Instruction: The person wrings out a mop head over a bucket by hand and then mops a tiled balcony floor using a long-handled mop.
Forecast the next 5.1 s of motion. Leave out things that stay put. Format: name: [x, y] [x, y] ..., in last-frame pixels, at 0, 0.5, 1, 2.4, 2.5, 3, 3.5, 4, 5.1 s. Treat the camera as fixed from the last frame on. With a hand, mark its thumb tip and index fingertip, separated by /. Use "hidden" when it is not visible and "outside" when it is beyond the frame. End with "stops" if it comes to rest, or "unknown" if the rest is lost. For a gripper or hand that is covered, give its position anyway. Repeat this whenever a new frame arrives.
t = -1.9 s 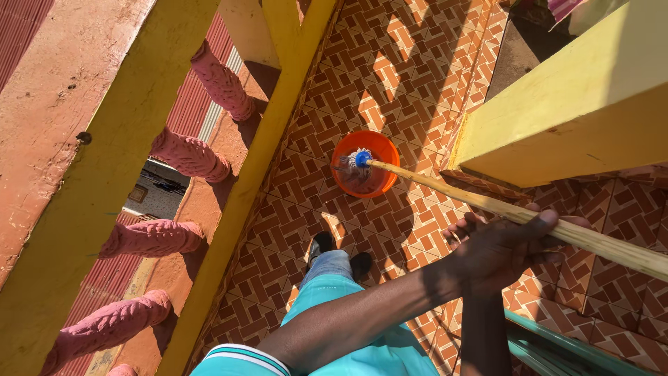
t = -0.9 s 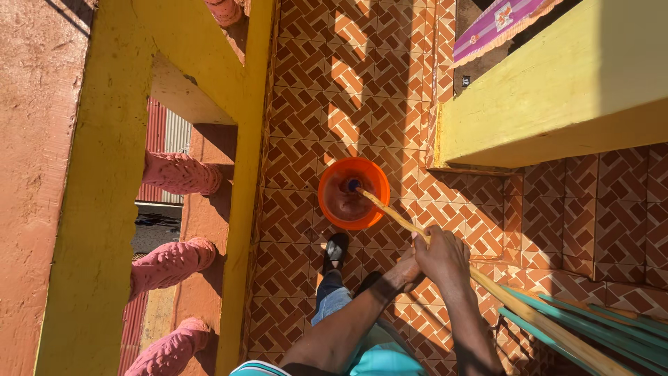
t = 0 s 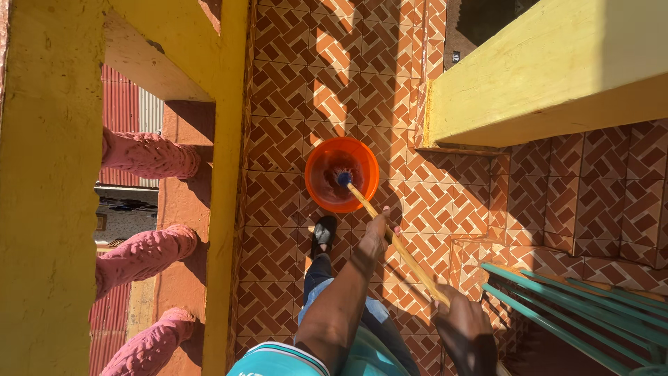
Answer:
string mop with wooden handle: [397, 243] [375, 222] [372, 221] [389, 228] [390, 229] [390, 222] [359, 186] [361, 201] [376, 222]
left hand: [387, 209]/[391, 222] [391, 237]/[407, 242] [356, 211]/[373, 217] [354, 209]/[397, 200] [348, 199]/[399, 183] [397, 175]/[406, 166] [374, 172]/[365, 174] [374, 176]/[369, 183] [388, 177]/[385, 190]
right hand: [439, 305]/[441, 289] [381, 197]/[387, 213] [379, 244]/[380, 249] [416, 210]/[363, 202] [424, 216]/[369, 203] [397, 235]/[376, 239] [353, 205]/[344, 208] [356, 211]/[352, 213] [369, 234]/[360, 241]

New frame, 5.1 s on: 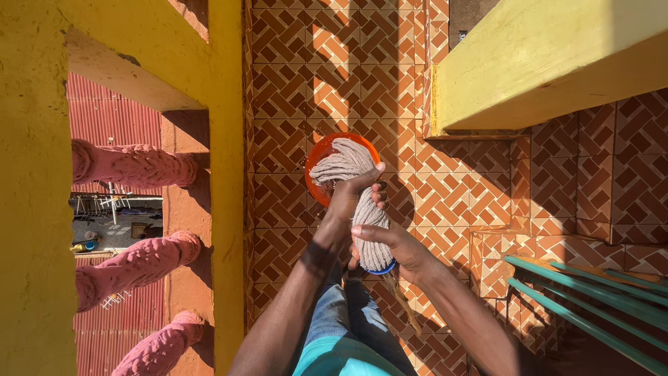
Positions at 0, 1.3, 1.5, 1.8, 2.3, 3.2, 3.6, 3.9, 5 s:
string mop with wooden handle: [368, 216] [372, 210] [369, 220] [376, 225] [388, 238] [371, 224] [356, 218] [376, 222] [397, 251]
left hand: [379, 167]/[377, 181] [387, 175]/[380, 182] [387, 204]/[376, 207] [391, 223]/[358, 203] [352, 191]/[372, 203] [364, 173]/[367, 169] [365, 164]/[359, 166] [373, 166]/[369, 169] [381, 151]/[411, 147]
right hand: [360, 230]/[354, 237] [363, 223]/[363, 227] [367, 239]/[362, 229] [395, 192]/[369, 199] [409, 209]/[370, 205] [355, 208]/[352, 209] [354, 192]/[352, 189] [358, 212]/[387, 201] [402, 239]/[379, 243]

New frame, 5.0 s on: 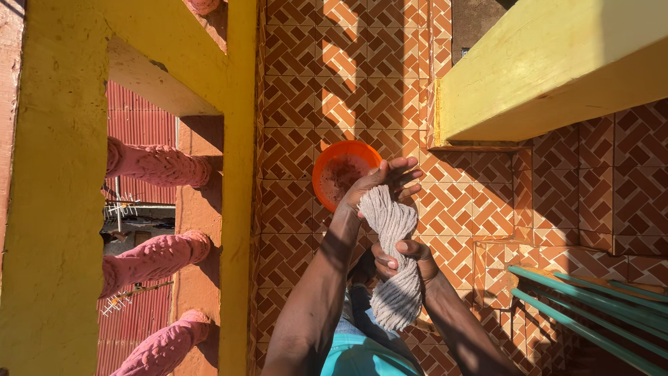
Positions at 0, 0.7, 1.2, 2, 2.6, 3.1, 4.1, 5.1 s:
string mop with wooden handle: [397, 256] [405, 260] [378, 239] [381, 228] [409, 243] [404, 250] [385, 228] [392, 230]
left hand: [381, 161]/[409, 158] [409, 175]/[407, 197] [382, 174]/[377, 189] [378, 160]/[383, 174] [371, 201]/[413, 164] [410, 167]/[415, 189] [388, 176]/[391, 178] [381, 144]/[388, 159]
right hand: [400, 244]/[379, 248] [406, 239]/[368, 248] [368, 232]/[380, 240] [373, 218]/[383, 208] [402, 211]/[386, 223] [389, 228]/[389, 219] [378, 218]/[387, 210] [378, 221]/[387, 205]

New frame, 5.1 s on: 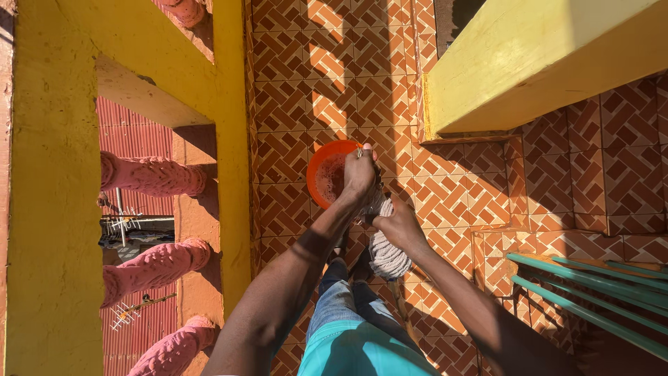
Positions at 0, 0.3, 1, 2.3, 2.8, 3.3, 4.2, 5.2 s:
string mop with wooden handle: [384, 228] [376, 223] [426, 228] [430, 211] [485, 231] [515, 233] [574, 240] [641, 286]
left hand: [367, 143]/[374, 157] [350, 167]/[359, 177] [313, 157]/[370, 146] [403, 165]/[412, 187] [402, 176]/[412, 184] [451, 193]/[463, 212] [487, 199]/[487, 202] [602, 285]/[584, 278]
right hand: [369, 219]/[377, 203] [380, 224]/[386, 191] [414, 218]/[436, 204] [447, 253]/[423, 261] [503, 223]/[495, 204] [573, 215]/[551, 247] outside outside

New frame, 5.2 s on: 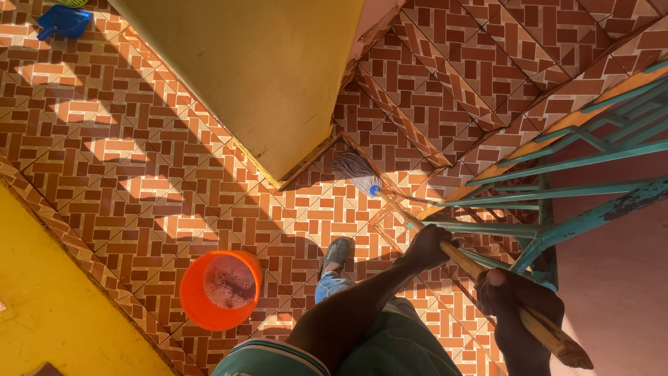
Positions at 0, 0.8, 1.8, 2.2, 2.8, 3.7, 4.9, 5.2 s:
string mop with wooden handle: [454, 254] [416, 240] [418, 245] [421, 250] [428, 228] [461, 244] [453, 243] [456, 252]
left hand: [460, 246]/[446, 247] [407, 229]/[399, 232] [399, 238]/[401, 234] [403, 247]/[403, 245] [411, 215]/[404, 218] [439, 248]/[436, 245] [443, 235]/[442, 229] [442, 258]/[442, 250]
right hand: [493, 272]/[487, 303] [527, 252]/[523, 282] [555, 271]/[531, 295] [569, 239]/[545, 285] [564, 237]/[538, 279] [609, 213]/[589, 267] [537, 248]/[515, 293] [636, 263]/[602, 299]

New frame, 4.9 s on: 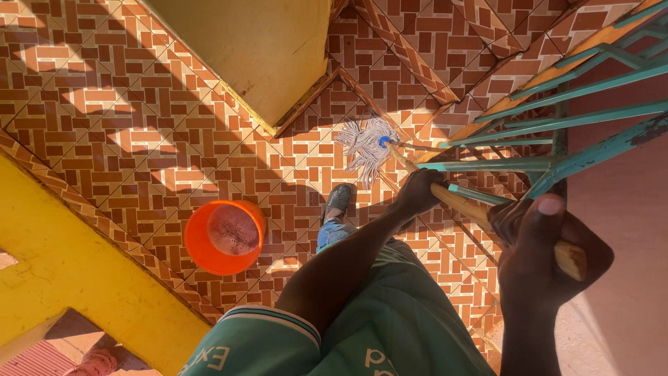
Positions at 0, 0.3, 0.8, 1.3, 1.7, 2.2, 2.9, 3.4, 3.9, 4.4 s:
string mop with wooden handle: [454, 201] [458, 210] [429, 201] [431, 193] [422, 188] [424, 208] [406, 215] [404, 246] [351, 243] [379, 254]
left hand: [446, 192]/[444, 187] [444, 217]/[445, 208] [409, 181]/[404, 183] [413, 176]/[407, 180] [422, 171]/[417, 178] [400, 201]/[398, 201] [410, 196]/[406, 196] [386, 236]/[386, 236] [342, 221]/[337, 225] [377, 242]/[376, 243]
right hand: [546, 201]/[519, 252] [659, 210]/[615, 252] [577, 236]/[535, 263] [572, 194]/[539, 230] [497, 188]/[487, 237] [606, 203]/[565, 238] [464, 248]/[469, 276] [570, 257]/[532, 290] [432, 250]/[434, 284] [498, 201]/[499, 238]

